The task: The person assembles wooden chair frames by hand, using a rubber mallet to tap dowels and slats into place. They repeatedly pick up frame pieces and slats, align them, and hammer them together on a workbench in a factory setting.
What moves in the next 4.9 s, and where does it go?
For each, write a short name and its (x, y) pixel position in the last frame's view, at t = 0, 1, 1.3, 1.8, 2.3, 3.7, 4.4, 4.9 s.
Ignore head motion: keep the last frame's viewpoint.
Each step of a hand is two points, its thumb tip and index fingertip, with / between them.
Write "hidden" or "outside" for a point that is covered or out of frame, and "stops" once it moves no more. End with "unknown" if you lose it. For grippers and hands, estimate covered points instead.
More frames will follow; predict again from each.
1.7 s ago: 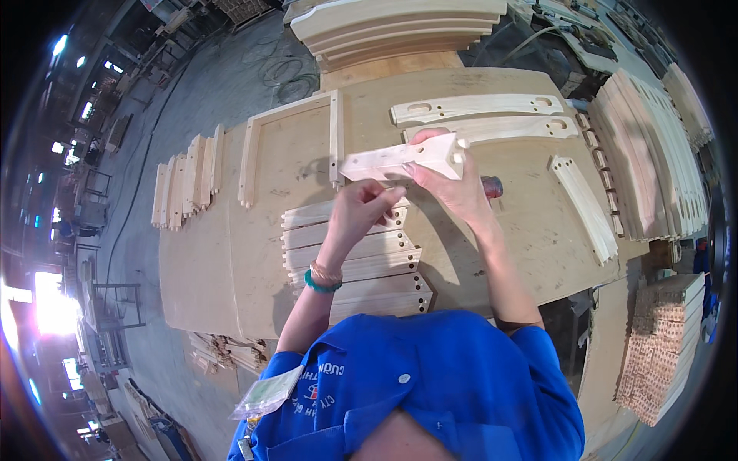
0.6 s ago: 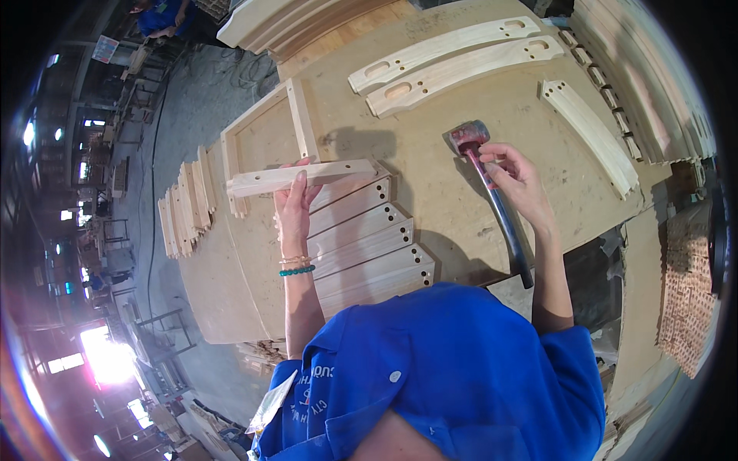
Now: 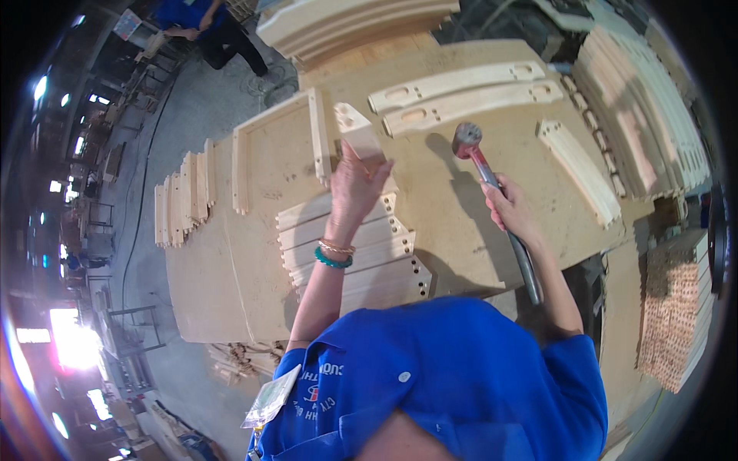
red rubber mallet: (489, 182) (387, 98) (374, 125) (482, 177) (538, 217) (448, 135) (422, 208) (479, 162)
curved wooden crossbar: (363, 141) (375, 134) (370, 145) (380, 170) (321, 182) (368, 171) (385, 197) (242, 118)
wooden side slat with holes: (311, 210) (311, 210) (330, 202) (273, 186) (244, 182) (283, 170) (288, 196) (209, 212)
wooden side slat with holes: (314, 230) (314, 230) (314, 230) (314, 230) (314, 230) (314, 230) (394, 314) (332, 159)
left hand: (389, 164)/(362, 140) (379, 167)/(367, 148) (371, 198)/(362, 175) (288, 166)/(287, 150) (254, 197)/(247, 179) (282, 197)/(277, 163) (312, 210)/(292, 190) (208, 199)/(210, 203)
right hand: (485, 185)/(482, 186) (378, 126)/(389, 103) (349, 159)/(367, 134) (463, 219)/(468, 182) (525, 244)/(526, 223) (468, 165)/(469, 167) (416, 231)/(420, 216) (480, 185)/(488, 181)

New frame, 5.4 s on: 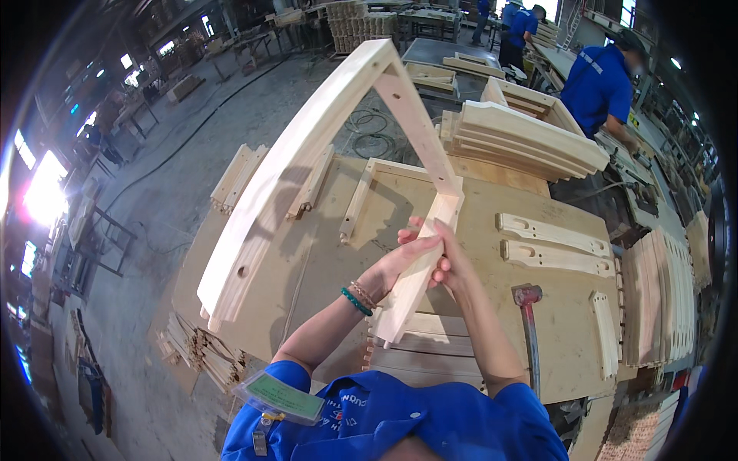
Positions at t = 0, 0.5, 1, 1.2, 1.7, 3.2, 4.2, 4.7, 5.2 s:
red rubber mallet: (530, 328) (530, 328) (530, 328) (530, 328) (530, 328) (525, 317) (529, 339) (529, 341) (574, 328)
curved wooden crossbar: (415, 121) (415, 158) (410, 167) stops
wooden side slat with holes: (288, 173) (354, 188) (350, 204) (354, 201) (351, 196) stops
wooden side slat with holes: (417, 267) (458, 234) (457, 229) (459, 228) (455, 222) stops
curved wooden crossbar: (319, 175) (319, 175) (306, 170) (326, 178) (305, 248) (391, 323) (467, 311) (479, 319) (507, 301)
left hand: (433, 238)/(447, 251) (347, 219)/(348, 206) (306, 200)/(299, 189) (326, 216)/(325, 209) (313, 298)/(301, 281) (387, 326)/(394, 307) (459, 305)/(452, 288) (473, 316)/(468, 300) (499, 322)/(501, 305)
right hand: (435, 222)/(416, 233) (462, 192)/(463, 199) (450, 189)/(462, 183) (459, 199)/(467, 187) (455, 253)/(458, 238) (523, 334)/(535, 322) (523, 350)/(521, 348) (524, 349)/(522, 347) (573, 334)/(560, 331)

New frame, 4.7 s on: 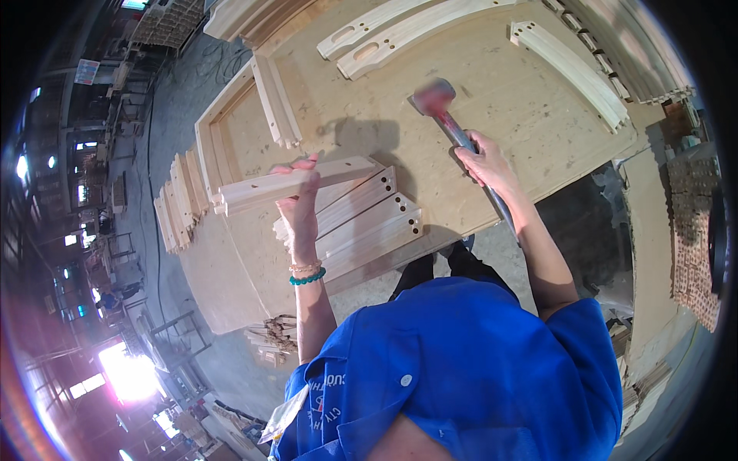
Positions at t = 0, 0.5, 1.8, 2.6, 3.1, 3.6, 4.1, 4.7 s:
red rubber mallet: (458, 136) (422, 107) (397, 140) (541, 148) hidden outside (475, 135) (404, 163)
curved wooden crossbar: (297, 183) (317, 137) (379, 158) (309, 185) (346, 157) (335, 178) (167, 121) (207, 91)
wooden side slat with holes: (340, 194) (340, 194) (287, 165) (230, 220) (223, 199) (219, 227) (122, 233) (194, 173)
wooden side slat with holes: (348, 209) (348, 209) (348, 209) (348, 209) (348, 209) (348, 209) (297, 152) (290, 81)
left hand: (316, 174)/(294, 168) (363, 152)/(344, 136) (300, 169)/(296, 155) (237, 240)/(219, 218) (236, 202)/(229, 158) (246, 208)/(239, 174) (139, 219)/(131, 209) (201, 139)/(202, 138)
right hand: (458, 150)/(459, 147) (445, 105)/(437, 111) (426, 148)/(428, 118) (542, 161)/(534, 133) unknown

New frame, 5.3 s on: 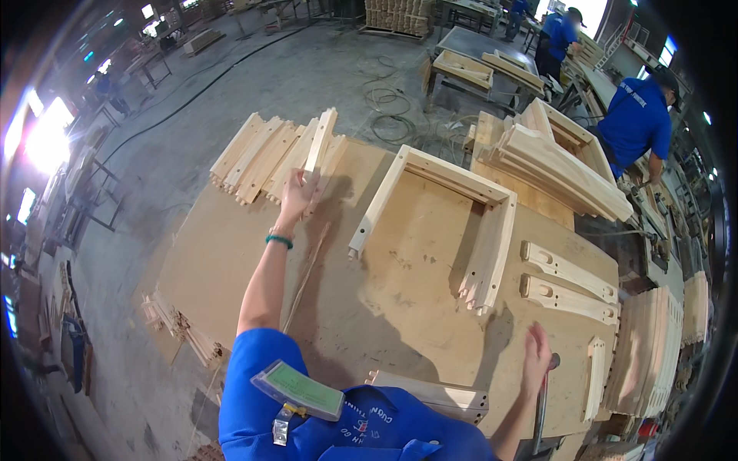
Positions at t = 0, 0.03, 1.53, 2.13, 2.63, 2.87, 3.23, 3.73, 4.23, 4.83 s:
red rubber mallet: (542, 403) (542, 403) (560, 410) (560, 413) (559, 408) (557, 416) (557, 416) (549, 399) (544, 395) (556, 387)
curved wooden crossbar: (318, 148) (323, 148) (475, 361) (469, 354) (507, 364) (505, 361) (552, 380) (479, 361) (481, 350) (523, 343)
left hand: (324, 175)/(314, 176) (324, 178)/(319, 180) (472, 361)/(470, 327) (461, 355)/(463, 322) (498, 367)/(503, 342) (494, 343)/(493, 337) (513, 374)/(525, 352) (472, 354)/(474, 336) (474, 344)/(477, 326) (510, 354)/(515, 337)
right hand: (531, 338)/(537, 325) (537, 345)/(545, 332) (534, 413)/(544, 402) (548, 416)/(555, 407) (540, 406)/(542, 395) (508, 400)/(514, 373) (542, 385)/(557, 352) (553, 399)/(554, 390) (548, 401)/(549, 392) (547, 391)/(549, 384)

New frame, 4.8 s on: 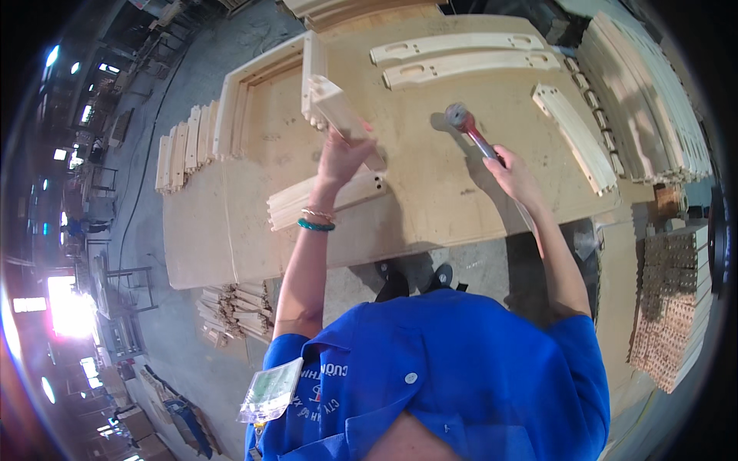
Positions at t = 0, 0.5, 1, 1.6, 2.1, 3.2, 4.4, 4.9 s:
red rubber mallet: (484, 146) (323, 81) (353, 72) (388, 145) (494, 136) (589, 57) hidden hidden
curved wooden crossbar: (344, 118) (349, 126) (342, 124) (388, 169) (299, 147) (354, 135) (344, 152) (346, 153)
wooden side slat with holes: (300, 194) (300, 194) (300, 194) (310, 174) (226, 167) (262, 145) (251, 168) (246, 174)
left hand: (373, 141)/(360, 123) (368, 149)/(351, 120) (360, 144)/(345, 120) (327, 173)/(319, 156) (231, 185)/(228, 170) (266, 157)/(268, 124) (262, 162)/(262, 141) (265, 159)/(263, 143)
right hand: (485, 160)/(488, 153) (369, 74)/(405, 79) (385, 91)/(392, 93) (391, 156)/(383, 154) (487, 156)/(484, 144) outside unknown

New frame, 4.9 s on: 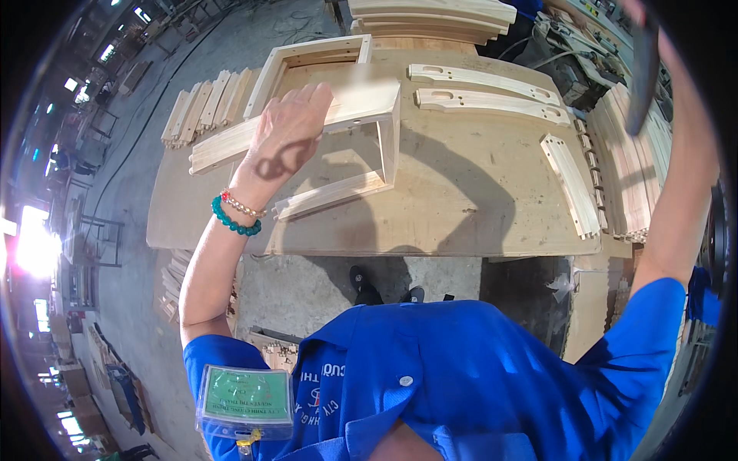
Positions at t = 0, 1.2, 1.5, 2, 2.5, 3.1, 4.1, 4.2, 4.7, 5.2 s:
red rubber mallet: (643, 63) (534, 212) (560, 212) (591, 202) (585, 155) (599, 41) (604, 5) (566, 29) (501, 144) (492, 137)
curved wooden crossbar: (390, 138) (396, 14) outside (509, 6) (516, 13) (514, 18) (521, 21) (516, 20) (508, 6) outside
wooden side slat with holes: (300, 123) (257, 47) (418, 17) (460, 18) (465, 17) (464, 20) (471, 20) (469, 21) (460, 16) outside
wooden side slat with holes: (331, 196) (431, 132) (550, 54) (547, 61) (551, 69) (549, 72) (556, 71) (549, 72) (546, 56) (542, 18)
long curved slotted wooden board: (487, 77) (487, 77) (487, 77) (487, 77) (487, 77) (487, 77) (487, 77) (487, 77) (488, 83) (483, 62)
left hand: (313, 121)/(320, 105) (295, 30)/(286, 21) outside (461, 18)/(454, 14) (463, 22)/(458, 17) (464, 26)/(459, 20) (470, 30)/(465, 24) (469, 32)/(464, 25) (468, 29)/(461, 24) outside
right hand: (550, 13)/(560, 31) (528, 228)/(522, 232) (551, 228)/(545, 232) (585, 218)/(575, 223) (584, 173)/(575, 178) (609, 47)/(608, 52) outside outside/(542, 1) (499, 157)/(509, 158) (495, 122)/(498, 93)

